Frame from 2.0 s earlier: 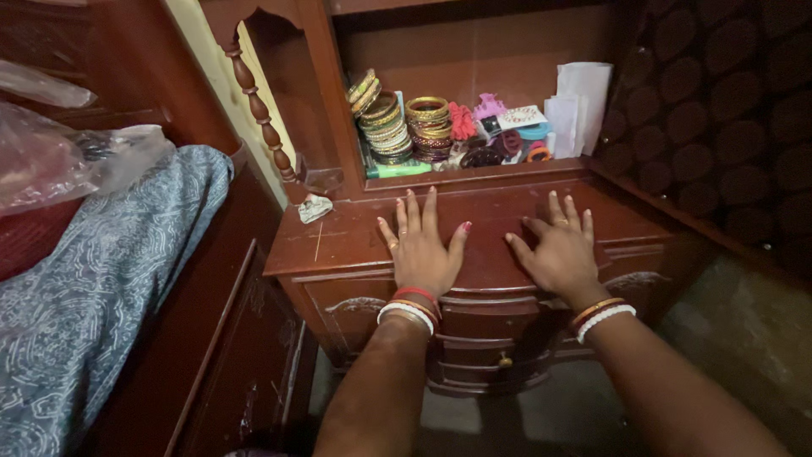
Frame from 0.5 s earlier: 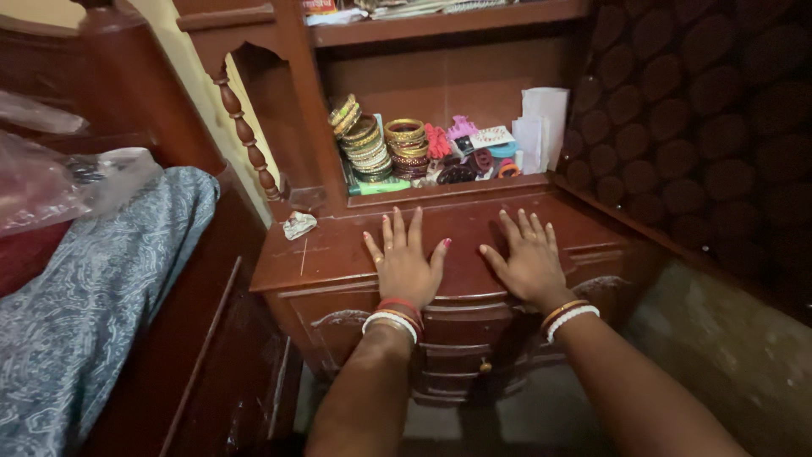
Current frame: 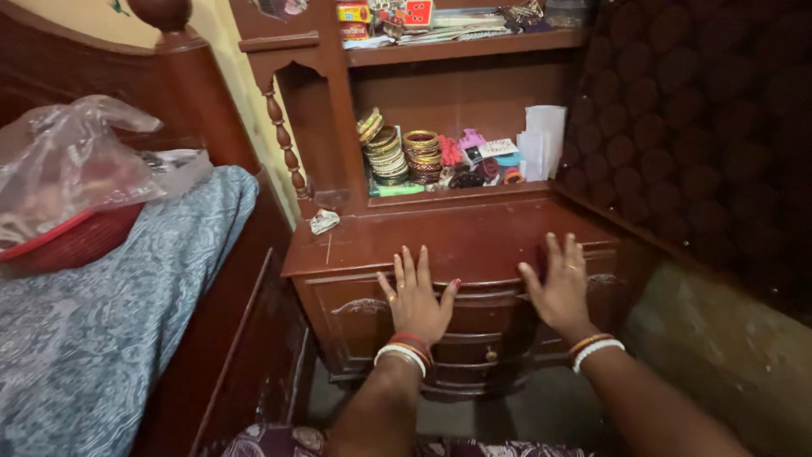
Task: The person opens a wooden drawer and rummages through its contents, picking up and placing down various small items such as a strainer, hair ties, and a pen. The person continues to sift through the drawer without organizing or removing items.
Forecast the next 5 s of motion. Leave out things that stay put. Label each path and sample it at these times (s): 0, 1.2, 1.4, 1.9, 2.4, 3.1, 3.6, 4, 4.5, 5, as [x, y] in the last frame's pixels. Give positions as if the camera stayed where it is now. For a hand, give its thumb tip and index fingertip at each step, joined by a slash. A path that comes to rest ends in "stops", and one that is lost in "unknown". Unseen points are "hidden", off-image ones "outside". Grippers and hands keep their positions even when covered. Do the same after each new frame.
wooden drawer: [480, 315] [488, 314] [494, 318] [497, 331] [501, 345] [522, 358] [529, 380] [556, 416] [592, 380] [506, 280]
left hand: [456, 281]/[420, 248] [450, 299]/[428, 302] [456, 299]/[430, 303] [455, 321]/[438, 329] [464, 345]/[452, 362] [490, 352]/[456, 346] [495, 376]/[461, 364] [522, 419]/[483, 394] [565, 406]/[500, 340] [520, 315]/[443, 304]
right hand: [523, 267]/[553, 235] [545, 287]/[538, 298] [548, 292]/[534, 300] [558, 319]/[537, 326] [553, 337]/[541, 340] [593, 354]/[584, 363] [610, 386]/[598, 394] [662, 428]/[645, 434] [728, 388]/[701, 395] [605, 257]/[592, 268]

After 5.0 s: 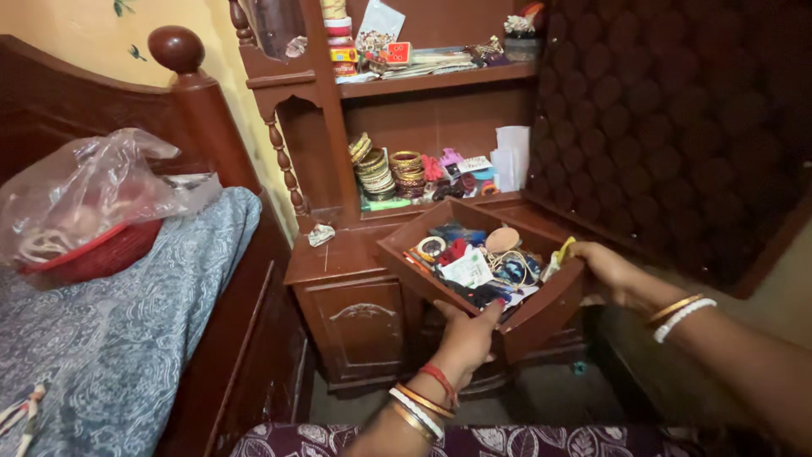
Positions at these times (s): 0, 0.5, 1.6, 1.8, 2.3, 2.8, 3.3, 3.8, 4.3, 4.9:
wooden drawer: [485, 273] [481, 257] [484, 249] [485, 248] [484, 240] [482, 236] stops
left hand: [499, 302]/[433, 303] [521, 294]/[457, 302] [396, 256]/[393, 244] [407, 263]/[397, 244] [411, 265]/[404, 245] [415, 268]/[408, 250] [417, 239]/[406, 229] [419, 240]/[401, 220] [415, 242]/[396, 213] [415, 243]/[394, 223]
right hand: [570, 253]/[560, 265] [558, 240]/[550, 252] [561, 254]/[559, 256] [561, 244]/[565, 247] [555, 225]/[568, 224] [548, 219]/[559, 219] [544, 216]/[553, 211] [541, 209]/[549, 205] [462, 221]/[473, 210] [449, 252]/[445, 225]

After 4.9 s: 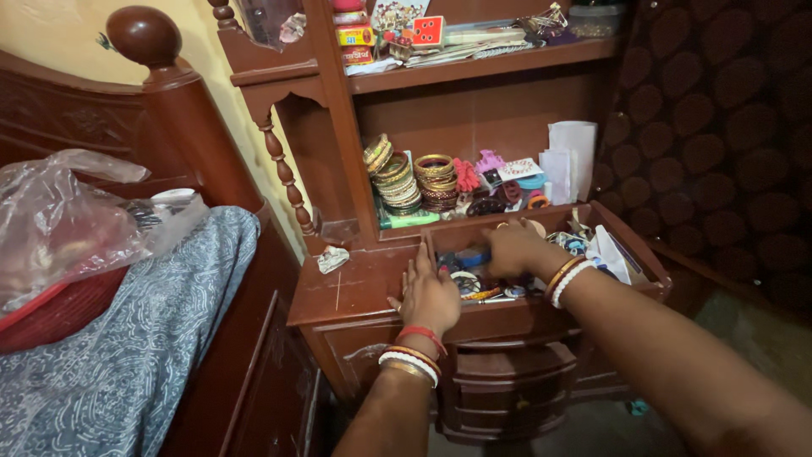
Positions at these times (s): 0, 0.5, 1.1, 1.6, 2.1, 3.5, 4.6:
small metal strainer: [471, 256] [467, 253] [480, 228] [507, 156] [541, 138] [348, 272] [338, 264]
left hand: [444, 271]/[418, 242] [444, 271]/[417, 242] [445, 271]/[418, 239] [447, 272]/[419, 236] [447, 267]/[419, 238] [351, 278]/[334, 284] [403, 264]/[389, 237]
right hand: [485, 276]/[479, 241] [482, 263]/[476, 240] [498, 223]/[494, 211] [527, 158]/[535, 149] [548, 156]/[554, 158] [479, 257]/[501, 244] [489, 250]/[498, 242]

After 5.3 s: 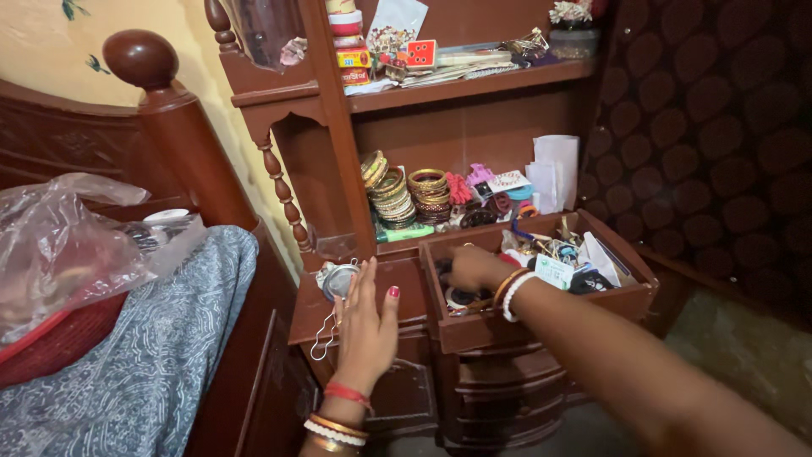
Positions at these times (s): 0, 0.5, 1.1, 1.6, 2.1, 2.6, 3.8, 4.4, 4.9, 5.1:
small dark clips: [445, 268] [444, 267] [449, 260] [395, 262] [383, 267] [384, 275] stops
bunch of pens, white ring and string: [459, 301] [459, 301] [459, 301] [459, 301] [459, 301] [459, 301] [467, 296] [461, 295] [458, 291] [469, 274]
left hand: [392, 292]/[370, 260] [386, 292]/[363, 262] [376, 289]/[354, 261] [370, 286]/[349, 261] [372, 286]/[350, 260] [378, 288]/[356, 261] stops
right hand: [445, 277]/[449, 264] [449, 278]/[450, 265] [454, 248]/[456, 252] [404, 256]/[404, 251] [393, 269]/[391, 250] [465, 275]/[460, 255] [471, 312]/[461, 289] [470, 316]/[454, 290] [468, 304]/[452, 275] [471, 287]/[460, 262]

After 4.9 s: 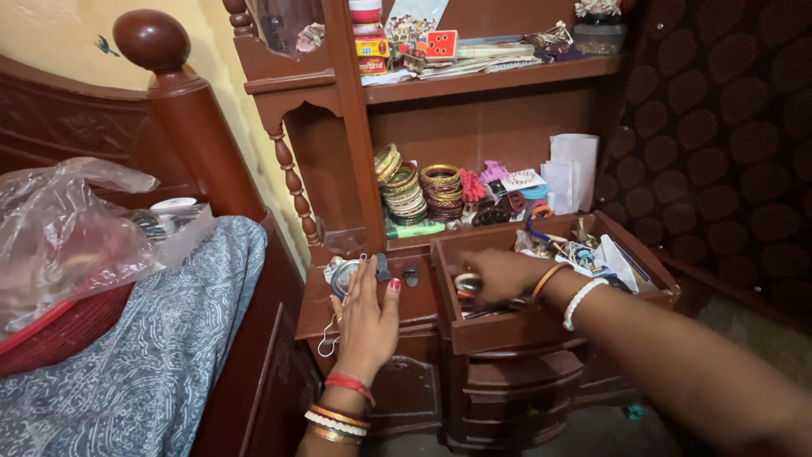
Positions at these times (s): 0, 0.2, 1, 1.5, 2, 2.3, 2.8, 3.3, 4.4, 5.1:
bunch of pens, white ring and string: [469, 288] [480, 272] [496, 226] [459, 168] [411, 231] [398, 267] [398, 277] [396, 267] [404, 271] [404, 271]
left hand: [393, 284]/[370, 258] [392, 284]/[370, 257] [391, 282]/[369, 255] [386, 281]/[364, 254] [379, 279]/[356, 256] [380, 281]/[362, 261] [393, 301]/[373, 280] [393, 301]/[375, 281] [376, 291]/[361, 266] [378, 295]/[364, 269]
right hand: [481, 303]/[464, 272] [483, 285]/[472, 259] [497, 204]/[494, 203] [472, 147]/[471, 148] [421, 207]/[422, 206] [393, 245]/[401, 241] [401, 255]/[419, 235] [415, 246]/[423, 238] [469, 296]/[459, 275] [469, 276]/[468, 273]

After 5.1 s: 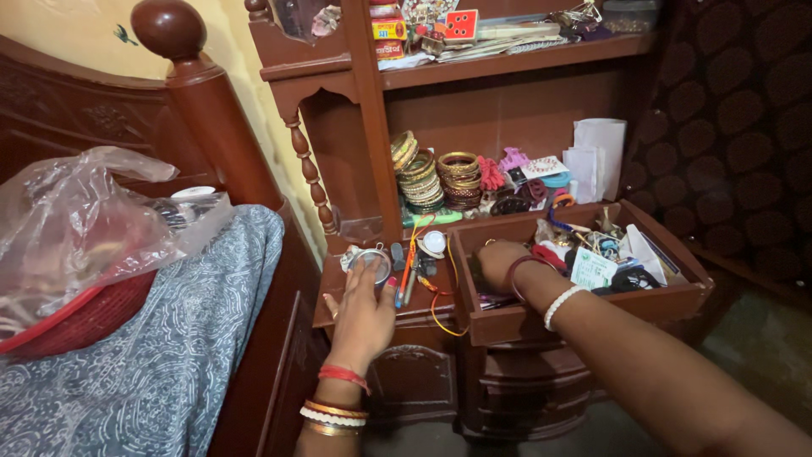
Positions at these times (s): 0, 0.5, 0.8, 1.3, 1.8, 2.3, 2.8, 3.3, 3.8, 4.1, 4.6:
thin metal chain: [475, 267] [476, 266] [476, 262] [489, 238] [435, 242] [431, 270] stops
peach powder puff with blue band: [563, 227] [563, 227] [563, 227] [563, 227] [563, 227] [563, 227] [563, 227] [563, 215] [581, 194] [575, 176] [536, 123]
left hand: [390, 285]/[376, 259] [393, 287]/[378, 259] [394, 287]/[380, 259] [397, 285]/[382, 257] [392, 284]/[378, 253] [393, 284]/[378, 253] [403, 281]/[386, 253] [406, 279]/[391, 251] [406, 278]/[390, 249] stops
right hand: [483, 267]/[482, 263] [482, 273]/[488, 266] [477, 274]/[480, 257] [495, 218]/[495, 214] [445, 204]/[442, 205] [456, 230]/[458, 228] [589, 214]/[592, 205] [552, 232]/[550, 216] [580, 200]/[596, 195] [580, 174]/[592, 172] [546, 121]/[557, 123]

